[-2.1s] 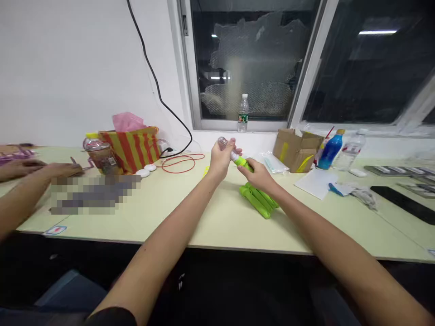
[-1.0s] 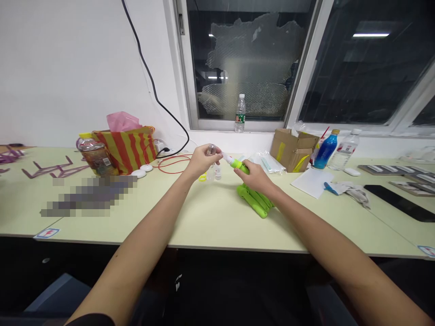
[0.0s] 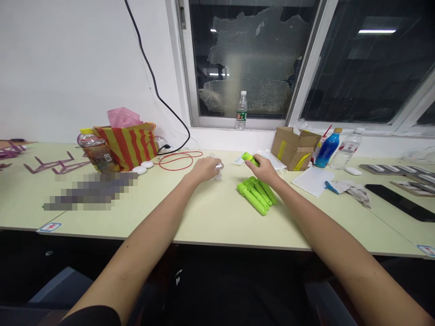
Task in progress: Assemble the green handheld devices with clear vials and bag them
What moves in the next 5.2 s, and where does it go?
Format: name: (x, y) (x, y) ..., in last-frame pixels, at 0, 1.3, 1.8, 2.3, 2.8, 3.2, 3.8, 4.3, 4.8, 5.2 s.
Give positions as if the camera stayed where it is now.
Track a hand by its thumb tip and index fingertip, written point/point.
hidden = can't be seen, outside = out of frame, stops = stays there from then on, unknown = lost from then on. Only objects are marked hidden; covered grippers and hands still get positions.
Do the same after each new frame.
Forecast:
green plastic handle: (254, 161) (253, 161) (252, 162) (252, 163) (252, 164) (251, 164) (240, 173) (236, 179) stops
small clear vial with white base: (220, 167) (219, 176) stops
left hand: (215, 171)/(219, 169) (212, 176)/(209, 174) (213, 177)/(208, 171) (212, 177)/(208, 171) (212, 177)/(208, 171) (211, 174)/(207, 166) (223, 182)/(231, 168) (233, 185)/(233, 171) (236, 182)/(233, 180) (229, 177)/(234, 174)
right hand: (246, 161)/(250, 165) (246, 162)/(250, 164) (245, 163)/(249, 165) (245, 164)/(248, 166) (244, 164)/(248, 167) (244, 165)/(248, 168) (234, 175)/(230, 173) (229, 175)/(235, 180) (229, 174)/(234, 182) (230, 170)/(231, 179)

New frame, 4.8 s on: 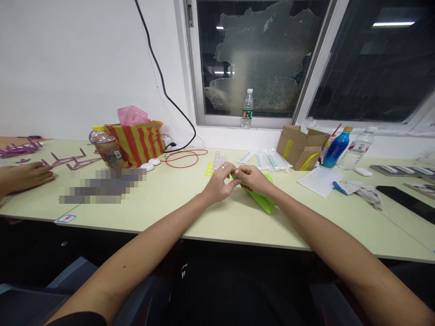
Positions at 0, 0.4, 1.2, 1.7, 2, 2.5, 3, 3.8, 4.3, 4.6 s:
green plastic handle: (243, 180) (243, 180) (244, 181) (246, 182) (247, 179) (250, 173) (263, 160) (263, 163) (264, 163) (256, 168)
yellow rubber ring: hidden hidden hidden (237, 170) (234, 166) (231, 170) (207, 175) (208, 177) stops
left hand: (241, 180)/(239, 178) (235, 175)/(239, 172) (235, 173)/(239, 170) (238, 173)/(238, 173) (233, 167)/(230, 168) (232, 169)/(227, 166) (203, 177)/(207, 173) (209, 181)/(210, 176) (210, 178)/(209, 172) (200, 170)/(198, 168)
right hand: (235, 172)/(239, 180) (237, 168)/(237, 177) (238, 167)/(237, 176) (237, 164)/(240, 175) (241, 161)/(245, 176) (249, 154)/(246, 173) (265, 150)/(270, 164) (265, 152)/(269, 166) (264, 151)/(268, 166) (252, 156)/(247, 152)

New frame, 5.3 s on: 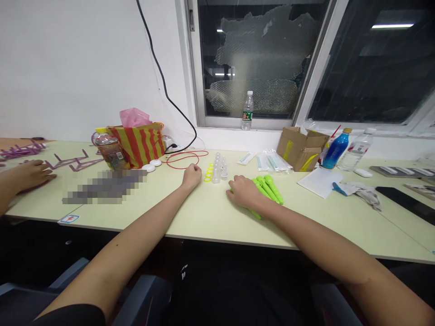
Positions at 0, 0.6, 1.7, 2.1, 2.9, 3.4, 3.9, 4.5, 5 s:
green plastic handle: (250, 205) (249, 201) (249, 201) (249, 201) (249, 201) (250, 204) (248, 205) (243, 190) (239, 183)
yellow rubber ring: (208, 180) (208, 180) (208, 180) (208, 180) hidden hidden hidden (208, 178) (205, 157)
left hand: (199, 170)/(199, 171) (200, 166)/(201, 168) (204, 170)/(204, 171) (204, 170)/(204, 171) (220, 165)/(222, 164) (226, 174)/(229, 168) (226, 172)/(229, 168) (207, 174)/(206, 175) (205, 160)/(205, 162)
right hand: (229, 191)/(233, 190) (278, 167)/(281, 176) (274, 176)/(275, 180) (274, 176)/(275, 180) (245, 170)/(246, 174) (232, 191)/(238, 187) (234, 193)/(239, 190) (238, 173)/(242, 170) (238, 174)/(242, 167)

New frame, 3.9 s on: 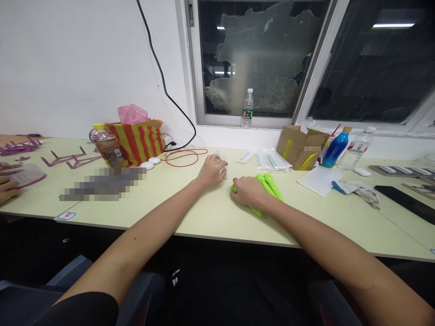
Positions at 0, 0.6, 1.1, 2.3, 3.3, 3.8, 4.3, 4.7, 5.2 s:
green plastic handle: (247, 203) (242, 188) (238, 181) (245, 183) (245, 177) stops
yellow rubber ring: hidden (207, 176) (204, 155) (232, 166) (231, 162) (233, 163) (237, 163) stops
left hand: (225, 170)/(228, 166) (206, 172)/(205, 173) (205, 158)/(204, 160) (234, 165)/(231, 169) (231, 160)/(229, 165) (231, 162)/(230, 166) (238, 160)/(236, 167) (238, 160)/(241, 164) (236, 160)/(242, 163)
right hand: (234, 191)/(238, 188) (238, 171)/(241, 168) (237, 172)/(241, 165) (236, 168)/(231, 167) (235, 169)/(232, 164) (234, 168)/(235, 166) (234, 165)/(236, 166) (237, 172)/(235, 168) (239, 172)/(242, 149)

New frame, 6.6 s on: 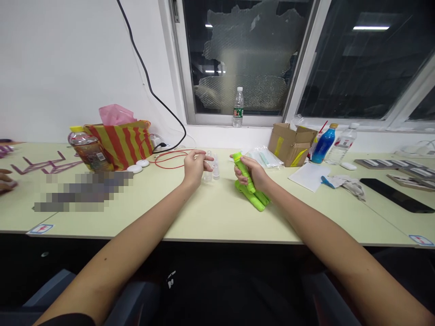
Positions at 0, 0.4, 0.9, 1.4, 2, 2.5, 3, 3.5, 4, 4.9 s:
green plastic handle: (244, 173) (239, 181) (238, 181) (239, 182) (238, 181) (239, 180) (239, 181) (238, 179) (240, 176) (236, 170)
left hand: (206, 156)/(204, 153) (230, 165)/(231, 162) (227, 165)/(228, 163) (230, 168)/(231, 165) (231, 167)/(232, 164) (230, 167)/(235, 163) (229, 166)/(236, 162) (230, 168)/(233, 161) (233, 172)/(235, 169) (233, 164)/(229, 165)
right hand: (240, 158)/(234, 159) (234, 159)/(230, 174) (234, 164)/(229, 170) (234, 171)/(230, 172) (233, 166)/(230, 172) (234, 166)/(229, 169) (234, 163)/(231, 170) (232, 167)/(229, 167) (235, 172)/(236, 182) (231, 173)/(234, 173)

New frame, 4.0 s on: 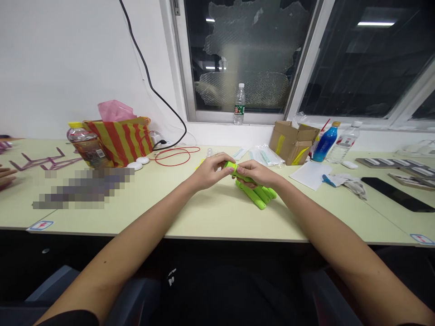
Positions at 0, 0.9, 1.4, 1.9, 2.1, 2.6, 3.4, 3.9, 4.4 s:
green plastic handle: (242, 174) (237, 168) (246, 177) (235, 166) (239, 163) (239, 166) (242, 169) (243, 168) (242, 180)
small clear vial with white base: (217, 172) (217, 172) (217, 172) (217, 172) (217, 172) (217, 172) (220, 168) (221, 160) (219, 156)
yellow rubber ring: (234, 168) (232, 166) (230, 165) (224, 156) (232, 149) (241, 151) (241, 154) (241, 155) (231, 167)
left hand: (235, 170)/(237, 166) (234, 162)/(231, 162) (239, 171)/(240, 163) (230, 159)/(219, 160) (229, 158)/(223, 161) (203, 159)/(207, 155) (221, 166)/(222, 163) (219, 160)/(218, 156) (215, 152)/(215, 150)
right hand: (236, 169)/(237, 179) (233, 171)/(235, 171) (239, 167)/(234, 177) (236, 170)/(235, 168) (241, 163)/(236, 165) (239, 168)/(239, 160) (241, 155)/(236, 163) (244, 155)/(237, 161) (231, 167)/(229, 174)

